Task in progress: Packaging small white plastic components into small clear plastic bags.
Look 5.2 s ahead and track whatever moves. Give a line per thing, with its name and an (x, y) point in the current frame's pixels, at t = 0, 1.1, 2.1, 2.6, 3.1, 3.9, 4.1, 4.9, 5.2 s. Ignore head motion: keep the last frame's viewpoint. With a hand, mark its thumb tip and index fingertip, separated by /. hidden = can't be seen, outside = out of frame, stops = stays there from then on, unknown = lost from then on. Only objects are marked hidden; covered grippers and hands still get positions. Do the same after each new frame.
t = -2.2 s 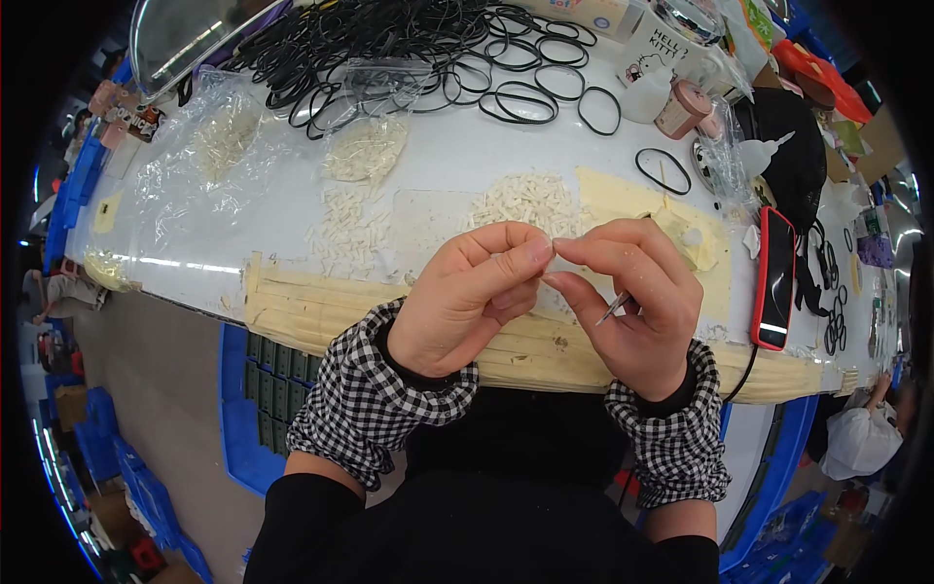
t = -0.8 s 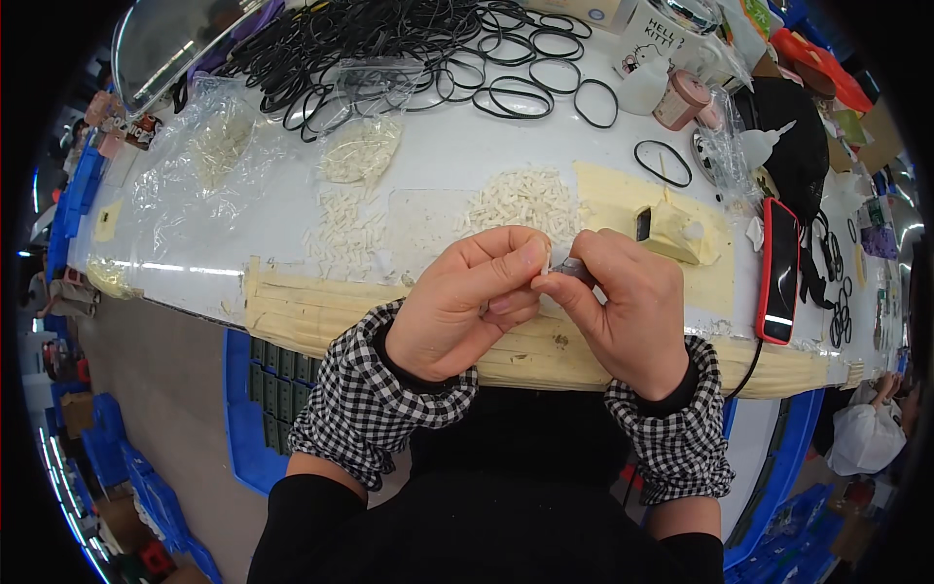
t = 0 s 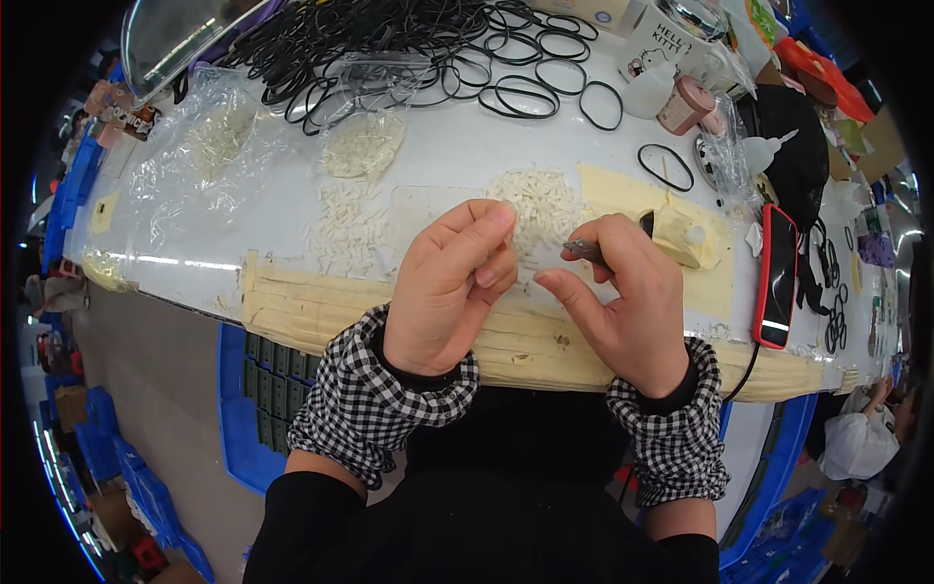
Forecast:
small metal blade: (584, 250) (587, 261) (501, 295) (524, 285) (621, 302) (645, 297) (636, 289) (594, 268) (585, 274)
small white plastic piece: (509, 231) (526, 240) hidden hidden hidden hidden hidden hidden hidden
left hand: (497, 208)/(508, 232) (510, 223)/(530, 251) (358, 168)/(343, 179) (357, 174)/(346, 179) (427, 250)/(422, 233) (554, 252)/(555, 260) (547, 253)/(545, 263) (544, 249)/(550, 265) (545, 255)/(548, 274)
right hand: (540, 274)/(582, 255) (536, 283)/(591, 272) (527, 285)/(493, 254) (541, 267)/(535, 254) (604, 285)/(607, 275) (591, 277)/(588, 255) (580, 278)/(589, 269) (547, 292)/(594, 271) (545, 291)/(597, 284)

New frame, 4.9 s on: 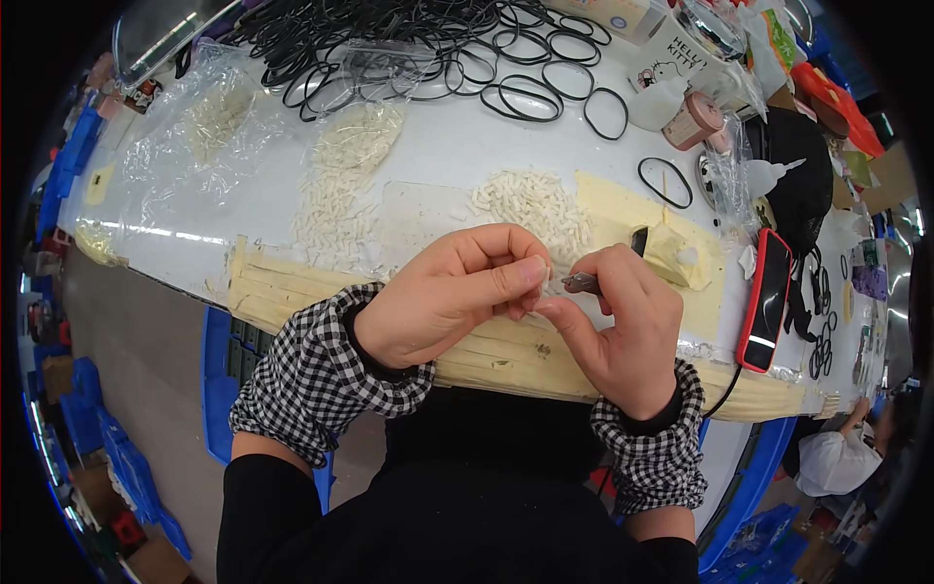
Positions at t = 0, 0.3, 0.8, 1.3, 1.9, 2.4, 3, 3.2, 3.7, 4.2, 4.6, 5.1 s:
small metal blade: (582, 283) (573, 288) (572, 289) (573, 289) (573, 287) (618, 292) (601, 293) (572, 306) (594, 294) (603, 292) (596, 327) (585, 337)
small white plastic piece: (546, 283) (547, 290) (547, 288) (547, 289) (547, 290) (516, 242) hidden hidden hidden hidden hidden hidden
left hand: (533, 262)/(538, 278) (533, 268)/(535, 286) (532, 272)/(531, 285) (534, 271)/(530, 288) (531, 271)/(533, 289) (499, 220)/(502, 240) (531, 249)/(548, 258) (533, 266)/(547, 275) (530, 257)/(540, 270) (536, 264)/(545, 281) (539, 278)/(543, 285) (534, 272)/(541, 281)
right hand: (533, 304)/(582, 286) (531, 303)/(584, 299) (532, 301)/(586, 301) (532, 303)/(586, 299) (530, 302)/(584, 298) (583, 297)/(606, 290) (587, 300)/(593, 279) (579, 291)/(578, 273) (546, 299)/(578, 284) (562, 292)/(578, 279) (572, 295)/(565, 267) (555, 299)/(555, 267)

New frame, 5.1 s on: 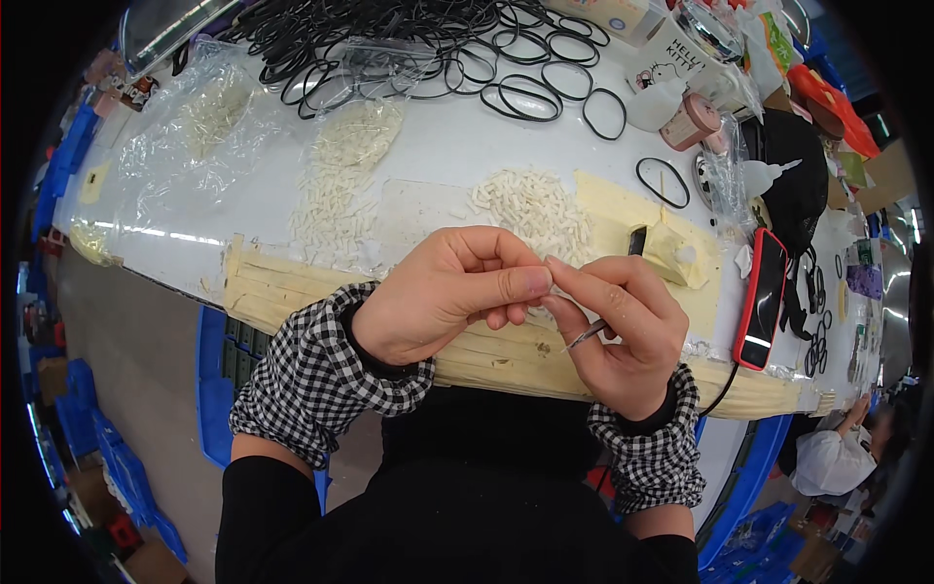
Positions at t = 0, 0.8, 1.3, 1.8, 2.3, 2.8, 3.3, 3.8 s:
small metal blade: (587, 334) (566, 280) (562, 287) (563, 285) (612, 291) (564, 300) (590, 292) (562, 280)
small white plastic piece: (553, 288) (537, 278) (538, 281) (538, 285) (516, 244) hidden hidden hidden
left hand: (535, 270)/(542, 279) (526, 247)/(529, 272) (531, 249)/(530, 273) (533, 252)/(529, 275) (504, 221)/(515, 238) (518, 235)/(537, 239) (533, 256)/(545, 279) (525, 251)/(542, 283)
right hand: (556, 297)/(557, 265) (521, 296)/(577, 289) (522, 299)/(571, 297) (522, 297)/(571, 295) (571, 293)/(595, 287) (558, 307)/(564, 292) (541, 284)/(563, 274) (525, 294)/(576, 292)

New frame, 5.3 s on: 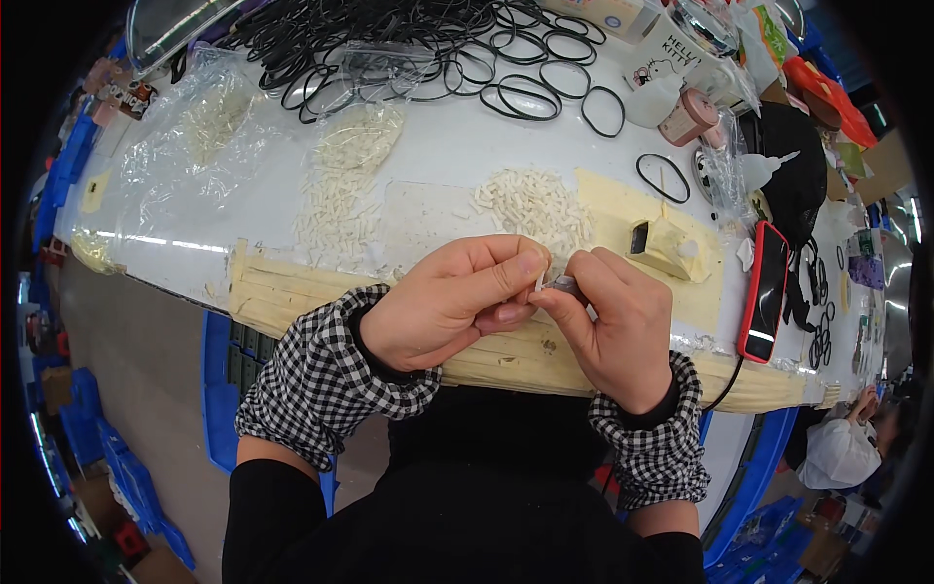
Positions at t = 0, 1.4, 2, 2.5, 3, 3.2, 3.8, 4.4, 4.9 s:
small metal blade: (565, 286) (588, 275) (579, 296) (584, 281) (592, 269) (589, 275) (573, 284) (570, 290) (631, 272)
small white plastic piece: (540, 280) (552, 280) (554, 294) hidden hidden hidden hidden hidden hidden
small white plastic piece: hidden hidden hidden hidden (559, 265) (552, 270) (548, 289) (548, 294) (534, 255)
left hand: (529, 250)/(541, 286) (538, 258)/(544, 278) (545, 271)/(544, 293) (494, 218)/(508, 216) (539, 258)/(545, 255) (539, 256)/(542, 265) (543, 259)/(540, 293) (543, 262)/(533, 294) (520, 230)/(530, 246)
right hand: (527, 298)/(578, 296) (547, 300)/(586, 285) (538, 316)/(587, 309) (570, 291)/(585, 281) (569, 275)/(584, 267) (556, 279)/(573, 271) (534, 303)/(577, 298) (535, 307)/(578, 301) (596, 272)/(619, 272)

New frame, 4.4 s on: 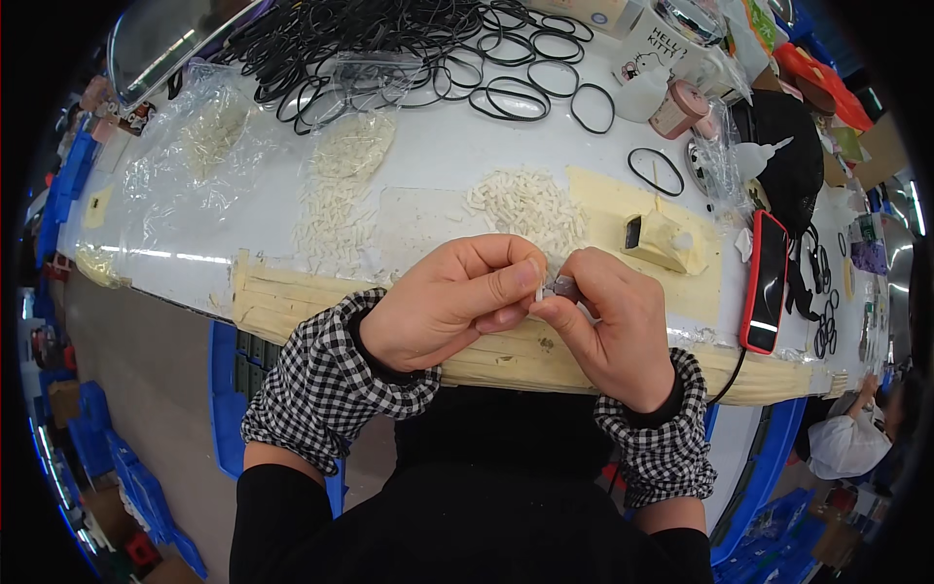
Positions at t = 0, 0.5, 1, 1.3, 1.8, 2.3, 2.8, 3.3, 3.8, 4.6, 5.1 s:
small metal blade: (563, 288) (625, 267) (584, 272) (586, 287) (570, 282) (563, 287) (566, 286) (565, 292) (605, 295) (610, 310) (581, 298)
small white plastic piece: (540, 292) (525, 255) hidden hidden hidden hidden hidden hidden hidden hidden hidden
small white plastic piece: hidden hidden hidden (548, 272) (545, 286) (545, 289) (544, 292) (544, 292) (545, 269) (535, 252) (529, 243)
left hand: (533, 261)/(526, 293) (511, 230)/(522, 246) (515, 234)/(533, 235) (535, 261)/(538, 275) (535, 257)/(539, 280) (530, 264)/(531, 275) (529, 267)/(531, 278) (531, 262)/(530, 280) (525, 254)/(527, 261) (533, 280)/(550, 271) (511, 231)/(531, 231)
right hand: (528, 306)/(572, 298) (589, 269)/(613, 268) (572, 278)/(586, 269) (545, 287)/(568, 278) (535, 299)/(577, 292) (530, 305)/(570, 303) (529, 304)/(571, 300) (533, 311)/(572, 305) (561, 286)/(569, 270) (581, 291)/(548, 256) (555, 303)/(566, 287)

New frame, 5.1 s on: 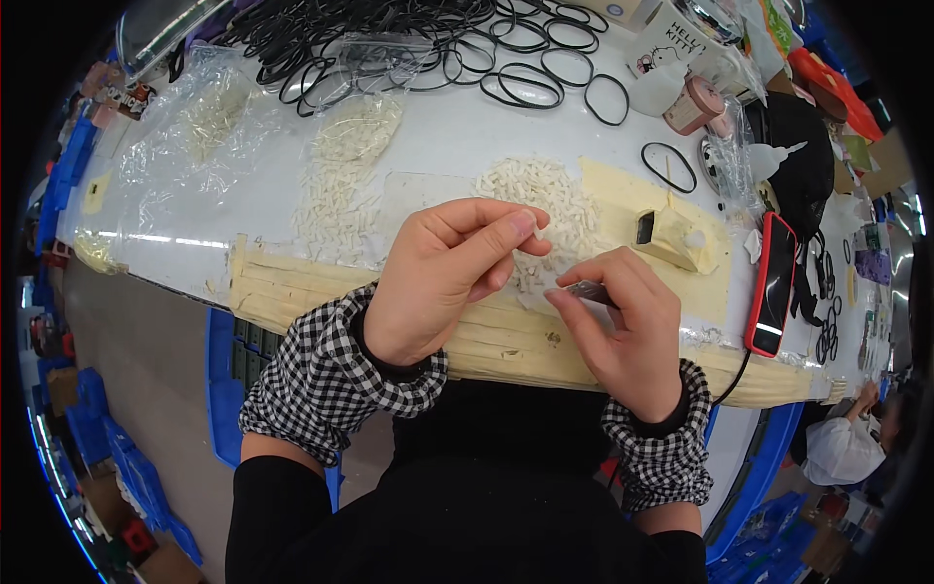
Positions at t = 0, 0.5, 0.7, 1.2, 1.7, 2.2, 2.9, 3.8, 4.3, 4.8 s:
small metal blade: (590, 292) (560, 281) (622, 273) (610, 336) (610, 331) (624, 304) (621, 316) (583, 324) (578, 267) (575, 272)
small white plastic piece: hidden hidden (572, 258) (565, 270) (565, 268) (560, 264) (560, 267) (553, 261) (555, 265) (553, 272)
left hand: (521, 221)/(541, 222) (504, 207)/(530, 220) (520, 217)/(543, 236) (546, 260)/(549, 279) (544, 258)/(556, 271) (537, 240)/(549, 263) (538, 259)/(558, 273) (536, 243)/(550, 258) (534, 245)/(549, 260) (535, 251)/(546, 264)
right hand: (563, 296)/(575, 280) (555, 291)/(567, 278) (587, 267)/(601, 258) (559, 288)/(590, 278) (566, 280)/(581, 256) (564, 280)/(580, 253) (562, 285)/(575, 257) (563, 275)/(573, 260) (539, 278)/(590, 279) (536, 285)/(589, 286)

